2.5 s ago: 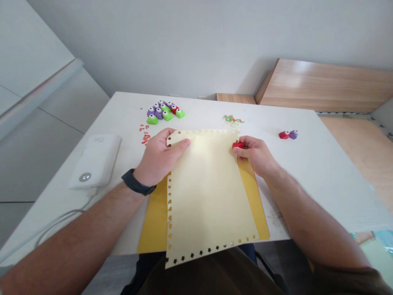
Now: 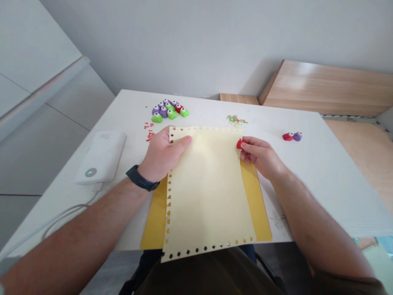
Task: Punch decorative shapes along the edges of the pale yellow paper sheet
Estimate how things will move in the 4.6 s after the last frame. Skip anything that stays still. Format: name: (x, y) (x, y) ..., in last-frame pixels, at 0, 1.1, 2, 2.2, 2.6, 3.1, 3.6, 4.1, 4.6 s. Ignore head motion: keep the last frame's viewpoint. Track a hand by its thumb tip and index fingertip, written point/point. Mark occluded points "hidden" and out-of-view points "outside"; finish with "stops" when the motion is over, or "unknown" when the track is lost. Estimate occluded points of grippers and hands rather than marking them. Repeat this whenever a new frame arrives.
pale yellow paper sheet: (206, 188) (206, 186) (205, 187) (205, 187) (205, 187) (205, 187) (206, 188) (197, 202) (195, 206)
red craft punch: (241, 144) (247, 141) (250, 146) (251, 146) (255, 145) (255, 145) (253, 146) (240, 157) (237, 161)
left hand: (191, 139)/(189, 134) (190, 137)/(187, 132) (193, 136)/(188, 132) (194, 136)/(188, 132) (193, 137)/(187, 132) (193, 137)/(188, 132) (192, 139)/(186, 133) (205, 154)/(206, 135) (209, 157)/(214, 159)
right hand: (240, 144)/(239, 144) (249, 143)/(247, 138) (244, 144)/(247, 145) (244, 144)/(246, 145) (242, 142)/(245, 145) (242, 142)/(245, 146) (240, 144)/(243, 148) (228, 158)/(230, 162) (226, 162)/(226, 166)

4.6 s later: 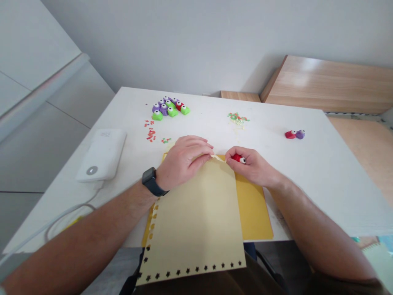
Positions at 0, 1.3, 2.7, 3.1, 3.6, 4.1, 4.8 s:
red craft punch: (238, 159) (255, 143) (256, 139) (259, 137) (261, 137) (252, 138) (242, 157)
left hand: (210, 155)/(215, 157) (207, 152)/(209, 152) (208, 152)/(209, 153) (208, 152)/(209, 152) (207, 152)/(209, 152) (209, 152)/(210, 153) (206, 149)/(208, 149)
right hand: (227, 160)/(227, 164) (245, 141)/(243, 142) (245, 140)/(245, 133) (249, 138)/(250, 131) (251, 138)/(253, 130) (243, 140)/(245, 131) (227, 157)/(226, 152)

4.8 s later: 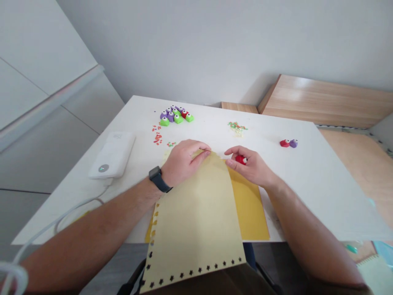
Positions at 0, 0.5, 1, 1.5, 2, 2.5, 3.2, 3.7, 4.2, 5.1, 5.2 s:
pale yellow paper sheet: (196, 206) (207, 195) (211, 181) (211, 175) (210, 188) (205, 189) stops
red craft punch: (241, 160) (248, 153) hidden hidden hidden (246, 148) (241, 147) (240, 149) (237, 151) stops
left hand: (209, 152)/(210, 152) (196, 141)/(188, 124) (190, 130)/(183, 126) (184, 124)/(187, 126) (200, 148)/(200, 145) (196, 147)/(197, 142) (195, 148)/(196, 143) stops
right hand: (227, 159)/(226, 156) (235, 149)/(236, 154) (242, 144)/(243, 149) (246, 142)/(246, 147) (238, 144)/(238, 151) (246, 145)/(244, 143) (241, 146)/(241, 142) (239, 150)/(239, 144) (237, 153)/(237, 146) stops

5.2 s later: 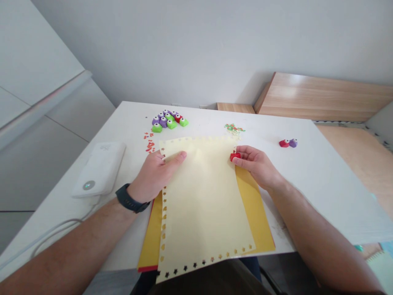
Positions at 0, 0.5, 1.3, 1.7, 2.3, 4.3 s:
pale yellow paper sheet: (202, 200) (202, 200) (205, 197) (206, 196) (206, 197) (208, 193)
left hand: (189, 158)/(192, 152) (190, 158)/(191, 152) (192, 158)/(193, 152) (192, 157)/(194, 153) (190, 159)/(190, 161) (151, 135)/(193, 150)
right hand: (233, 160)/(234, 152) (233, 160)/(240, 153) (232, 159)/(248, 155) stops

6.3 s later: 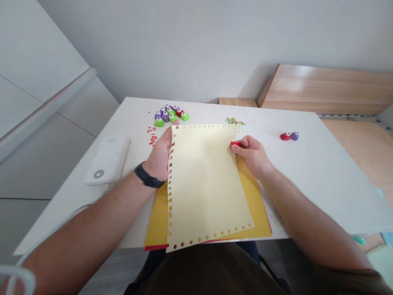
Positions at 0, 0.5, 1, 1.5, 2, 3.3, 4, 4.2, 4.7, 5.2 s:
red craft punch: (236, 146) (239, 145) (241, 141) (247, 141) (247, 143) (243, 144) (239, 146) (237, 148) stops
right hand: (230, 147)/(247, 148) (235, 144)/(247, 145) (242, 142)/(251, 141) (249, 137)/(252, 137) (243, 139)/(244, 140) (240, 140)/(245, 138) (237, 148)/(237, 143) (236, 149)/(237, 143) (235, 153)/(235, 146) (232, 156)/(234, 147)

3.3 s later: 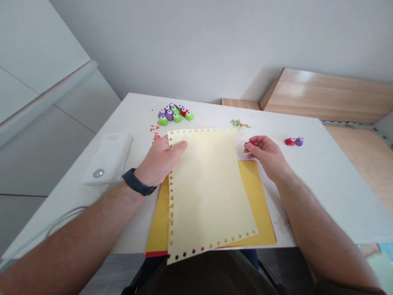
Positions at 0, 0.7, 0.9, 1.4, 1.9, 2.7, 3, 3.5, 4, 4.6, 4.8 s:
red craft punch: (249, 147) (244, 150) (243, 152) stops
left hand: (191, 148)/(195, 138) (191, 148)/(195, 137) (191, 148)/(196, 138) (193, 145)/(195, 137) (192, 146)/(196, 137) (192, 146)/(196, 138) (194, 145)/(197, 137) (195, 144)/(196, 137) (197, 144)/(199, 139) stops
right hand: (246, 144)/(250, 141) (243, 152)/(243, 146) (242, 153)/(242, 147) (241, 157)/(240, 150) (238, 160)/(239, 150) stops

